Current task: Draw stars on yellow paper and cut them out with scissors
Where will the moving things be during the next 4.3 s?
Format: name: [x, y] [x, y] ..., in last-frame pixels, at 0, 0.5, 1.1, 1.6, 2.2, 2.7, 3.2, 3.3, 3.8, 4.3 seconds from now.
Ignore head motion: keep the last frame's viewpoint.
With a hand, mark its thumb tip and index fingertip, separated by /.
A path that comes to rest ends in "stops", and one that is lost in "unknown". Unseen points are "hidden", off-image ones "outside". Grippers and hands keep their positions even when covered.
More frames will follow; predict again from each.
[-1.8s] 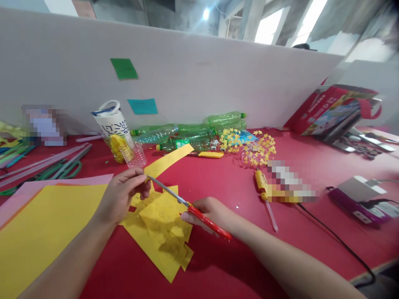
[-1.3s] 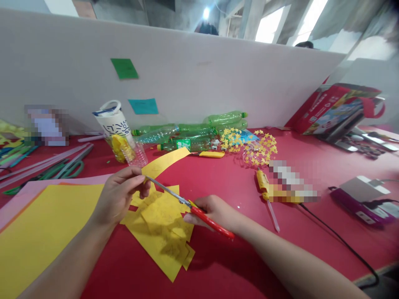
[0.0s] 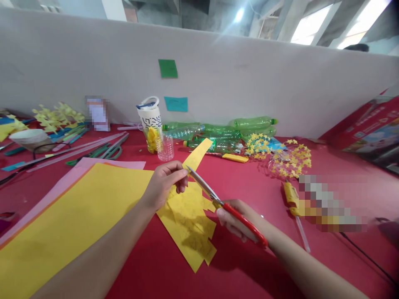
long yellow paper strip: [198, 154] [199, 157] [199, 160] [189, 151] [188, 153] [200, 150] [212, 162] [216, 162] [221, 175] [203, 181]

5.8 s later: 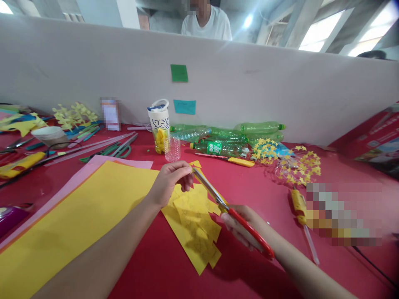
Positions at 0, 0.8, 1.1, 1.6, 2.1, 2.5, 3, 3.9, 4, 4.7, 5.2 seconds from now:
red-handled scissors: [228, 208] [226, 208] [226, 208] [226, 210] [246, 184] [243, 186] [259, 179] [246, 186] [245, 188] [237, 193] [233, 202]
long yellow paper strip: [209, 186] [225, 173] [220, 169] [218, 171] [208, 187] [225, 202] [238, 186] [230, 200] [222, 201] [204, 193] [201, 186]
small yellow paper star: hidden hidden hidden hidden [197, 185] [209, 186] hidden hidden hidden [223, 185] [223, 185]
left hand: [192, 169]/[192, 178] [197, 172]/[197, 182] [197, 173]/[198, 183] [196, 172]/[199, 183] [196, 180]/[193, 190] [206, 181]/[202, 191] [226, 185]/[220, 190] [226, 190]/[225, 196] [225, 192]/[228, 196] [207, 176]/[201, 184] [201, 172]/[196, 181]
right hand: [219, 214]/[234, 229] [222, 216]/[227, 231] [220, 213]/[228, 232] [216, 214]/[228, 231] [231, 195]/[234, 193] [229, 203]/[234, 199] [243, 186]/[249, 186] [233, 199]/[238, 198] [231, 200]/[237, 198] [229, 204]/[239, 208] [225, 213]/[238, 222]

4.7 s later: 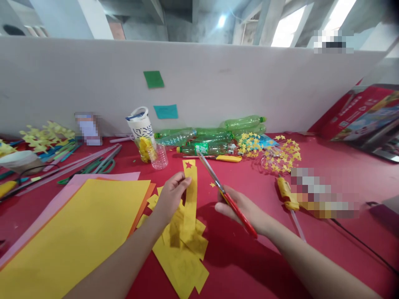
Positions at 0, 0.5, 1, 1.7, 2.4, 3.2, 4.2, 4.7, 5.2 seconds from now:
red-handled scissors: [223, 191] [220, 201] [219, 202] [218, 202] stops
long yellow paper strip: [191, 197] [186, 190] [185, 191] [185, 192] [181, 194] [181, 194] [194, 193] [193, 193] [175, 188]
left hand: [192, 179]/[187, 188] [185, 176]/[182, 186] [185, 176]/[183, 184] [185, 176]/[181, 185] [183, 177]/[184, 182] [183, 176]/[179, 186] [185, 178]/[184, 190] [185, 177]/[184, 189] [179, 172]/[179, 179]
right hand: [215, 204]/[226, 206] [212, 213]/[227, 220] [212, 210]/[224, 223] [212, 208]/[223, 224] [212, 210]/[225, 225] [211, 210]/[223, 223] [208, 209]/[217, 230] [207, 209]/[218, 227] [207, 212]/[219, 225]

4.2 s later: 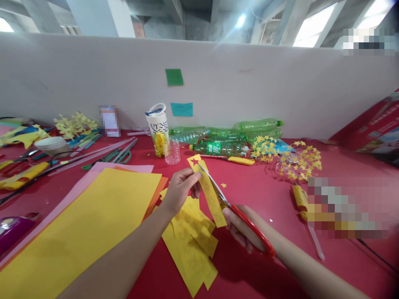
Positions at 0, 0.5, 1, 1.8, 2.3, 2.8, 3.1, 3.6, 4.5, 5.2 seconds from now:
red-handled scissors: [229, 205] [230, 205] [230, 204] [231, 202] [231, 202] [231, 202] [233, 197] [235, 198] [230, 205] [231, 205]
long yellow paper strip: [209, 190] [208, 190] [190, 183] [193, 180] [193, 180] [193, 180] [198, 177] [194, 164] [179, 169] [179, 169]
left hand: [201, 174]/[199, 186] [200, 174]/[199, 185] [195, 168]/[194, 175] [199, 171]/[197, 180] [198, 171]/[198, 179] [198, 171]/[197, 180] [194, 168]/[196, 166] [208, 176]/[213, 186] [195, 171]/[197, 183] [195, 172]/[197, 183]
right hand: [222, 208]/[229, 230] [221, 208]/[229, 227] [221, 210]/[232, 225] [223, 207]/[233, 224] [222, 210]/[233, 224] [223, 208]/[233, 223] [226, 200]/[233, 218] [228, 201]/[232, 221] [223, 213]/[232, 226] [224, 210]/[232, 228]

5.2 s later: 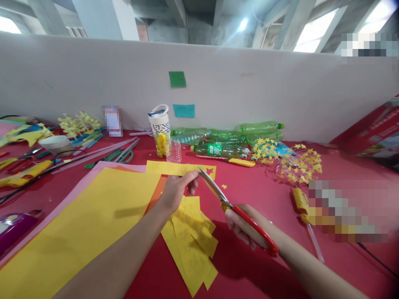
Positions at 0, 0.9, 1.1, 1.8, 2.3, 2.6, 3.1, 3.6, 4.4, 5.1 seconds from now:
long yellow paper strip: [181, 169] [181, 169] [181, 168] [183, 181] [180, 176] [180, 176] [183, 178] [189, 187] [186, 187] [178, 162]
left hand: [196, 172]/[198, 183] [196, 172]/[198, 183] [195, 170]/[199, 181] [199, 173]/[203, 189] [195, 174]/[196, 188] [195, 173]/[196, 187] [199, 173]/[202, 191] [203, 178]/[207, 195] [202, 175]/[206, 195] [193, 169]/[196, 182]
right hand: [224, 211]/[232, 229] [224, 211]/[233, 229] [223, 210]/[233, 227] [224, 212]/[231, 229] [225, 211]/[234, 228] [224, 210]/[233, 228] [223, 210]/[230, 230] [221, 212]/[223, 233] [219, 211]/[225, 231] [220, 211]/[227, 230]

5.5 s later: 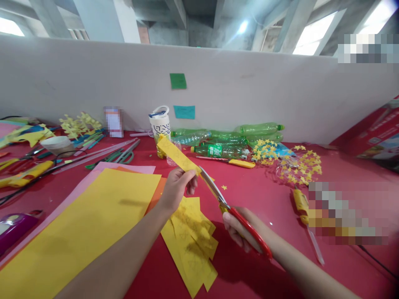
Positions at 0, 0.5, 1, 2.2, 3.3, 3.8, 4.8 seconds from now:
long yellow paper strip: [182, 159] [181, 159] [186, 157] [189, 157] [183, 159] [187, 165] [189, 156]

